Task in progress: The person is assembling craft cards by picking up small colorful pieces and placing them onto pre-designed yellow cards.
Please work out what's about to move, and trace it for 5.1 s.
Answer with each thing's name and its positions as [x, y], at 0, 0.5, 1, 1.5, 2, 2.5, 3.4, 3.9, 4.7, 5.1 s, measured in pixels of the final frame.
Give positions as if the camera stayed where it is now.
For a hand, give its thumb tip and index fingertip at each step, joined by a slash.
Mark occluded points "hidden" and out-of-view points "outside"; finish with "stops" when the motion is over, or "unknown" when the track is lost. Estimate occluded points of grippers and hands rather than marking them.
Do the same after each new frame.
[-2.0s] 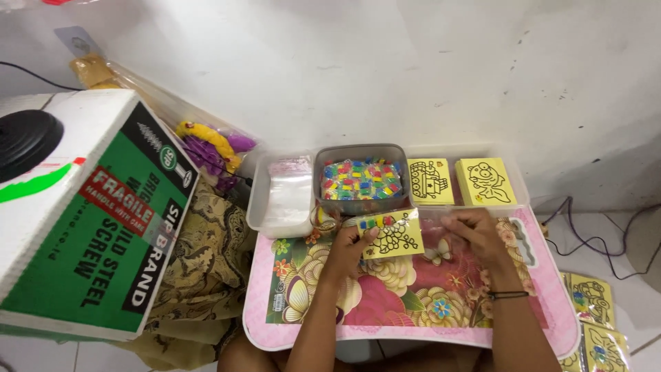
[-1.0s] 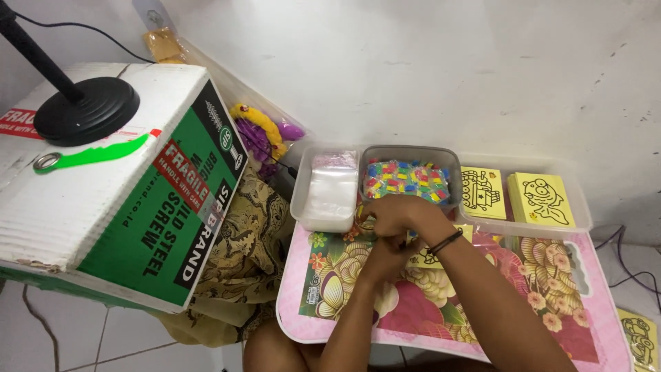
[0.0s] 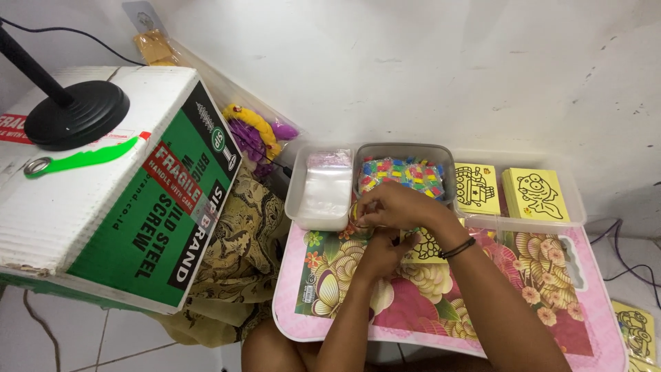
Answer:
yellow picture card with colorful pieces in a clear plastic sleeve: [426, 246] [436, 242] [439, 244] [430, 240] stops
left hand: [416, 232]/[404, 255] [424, 240]/[416, 258] [433, 235]/[413, 260] [413, 238]/[418, 240] [421, 237]/[422, 250] [430, 233]/[415, 262] [407, 240]/[414, 242] [415, 236]/[416, 256] stops
right hand: [364, 222]/[360, 221] [482, 201]/[480, 197] [502, 230]/[503, 229] [494, 239]/[498, 232] [502, 239]/[504, 237] [500, 239]/[502, 238] [503, 241]/[495, 234] [506, 245]/[505, 241] [489, 246]/[490, 245] [507, 239]/[504, 243]

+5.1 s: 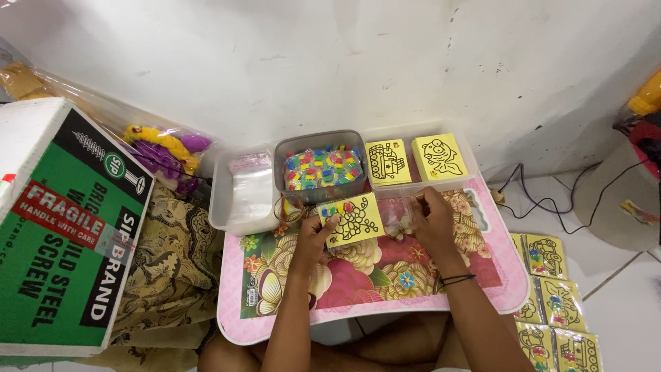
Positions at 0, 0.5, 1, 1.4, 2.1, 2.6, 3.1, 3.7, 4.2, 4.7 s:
left hand: [334, 215]/[339, 232] [336, 215]/[341, 233] [333, 217]/[342, 229] [332, 216]/[342, 226] [330, 214]/[340, 226] [333, 212]/[339, 232] [338, 212]/[333, 238] [337, 215]/[336, 238] [345, 219]/[331, 247] [347, 218]/[328, 245]
right hand: [414, 200]/[413, 203] [410, 220]/[416, 211] [408, 209]/[413, 210] [406, 210]/[406, 204] [408, 204]/[402, 197] [398, 213]/[390, 203] [392, 215]/[394, 210] [383, 221]/[383, 216] [381, 225]/[385, 218] [383, 226]/[385, 220]

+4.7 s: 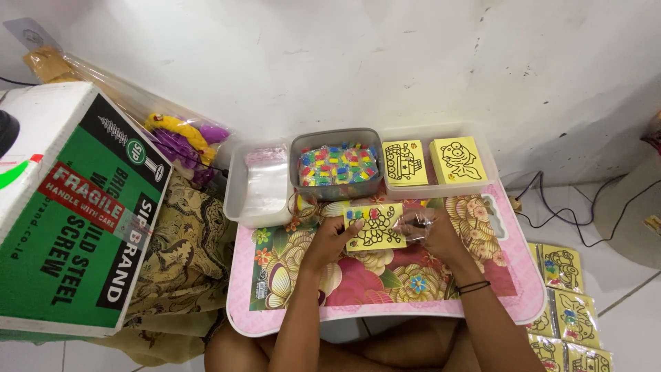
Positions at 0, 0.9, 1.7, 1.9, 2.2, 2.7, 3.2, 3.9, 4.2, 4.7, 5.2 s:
left hand: [363, 216]/[342, 242] [362, 223]/[360, 231] [362, 220]/[355, 238] [363, 223]/[358, 233] [362, 224]/[357, 228] [363, 221]/[357, 235] [361, 221]/[352, 239] stops

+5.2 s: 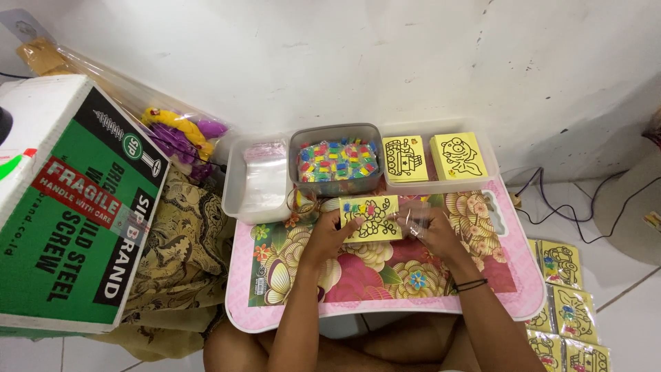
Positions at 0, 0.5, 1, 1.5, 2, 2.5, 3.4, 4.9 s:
yellow picture card with colorful pieces in a clear plastic sleeve: [371, 218] [370, 220] [370, 221] [371, 220] [371, 219] [369, 216] [379, 232] [379, 232]
left hand: [364, 218]/[350, 236] [364, 214]/[346, 235] [361, 217]/[348, 235] [362, 216]/[347, 236] [359, 215]/[352, 236] [355, 213]/[354, 231] [369, 225]/[360, 242] [364, 228]/[366, 236]
right hand: [397, 221]/[393, 221] [397, 223]/[386, 223] [397, 226]/[383, 220] [398, 222]/[387, 222] [400, 227]/[392, 222] [405, 214]/[403, 205] [390, 232]/[392, 221] [391, 231]/[391, 221]

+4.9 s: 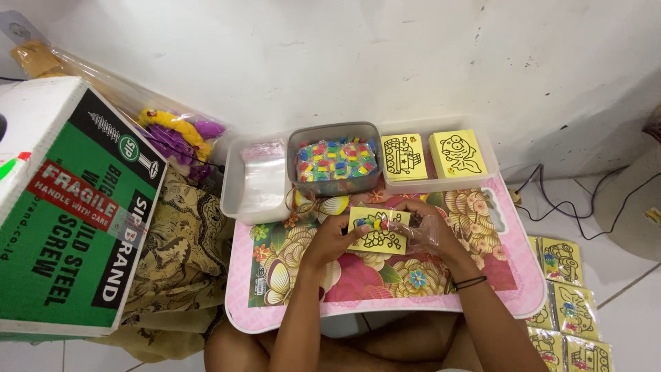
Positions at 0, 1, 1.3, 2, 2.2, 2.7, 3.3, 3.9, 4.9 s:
yellow picture card with colorful pieces in a clear plastic sleeve: [378, 230] [375, 226] [370, 218] [370, 217] [368, 213] [366, 207] [382, 233] [377, 233] [377, 241]
left hand: [363, 227]/[365, 235] [361, 222]/[361, 234] [356, 215]/[356, 227] [357, 215]/[359, 218] [356, 210]/[360, 219] [356, 209]/[357, 230] [360, 231]/[359, 216] [374, 241]/[354, 208] [355, 230]/[345, 206]
right hand: [390, 230]/[390, 220] [390, 224]/[394, 217] [427, 190]/[419, 203] [434, 194]/[428, 209] [446, 189]/[435, 203] [387, 240]/[393, 185] [388, 230]/[412, 175] [390, 226]/[399, 182] [396, 229]/[402, 189]

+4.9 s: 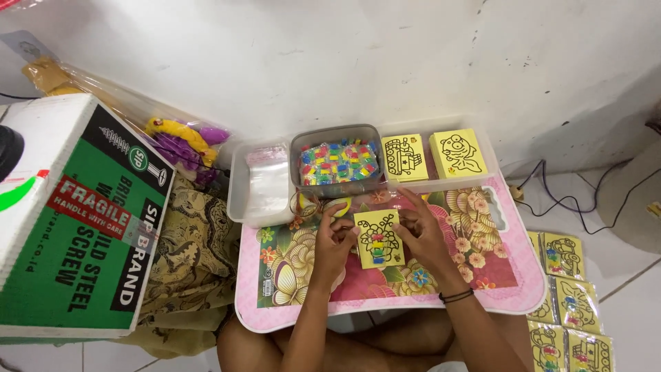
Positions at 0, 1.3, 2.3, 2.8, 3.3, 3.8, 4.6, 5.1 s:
left hand: [357, 229]/[346, 205] [349, 220]/[355, 221] [351, 221]/[359, 224] [356, 229]/[359, 226] [357, 231]/[360, 226] [356, 229]/[360, 225] [355, 224]/[346, 206] [356, 226]/[356, 208]
right hand: [398, 227]/[402, 187] [395, 219]/[389, 219] [400, 213]/[393, 214] [405, 216]/[397, 213] [406, 213]/[397, 213] [402, 214]/[395, 214] stops

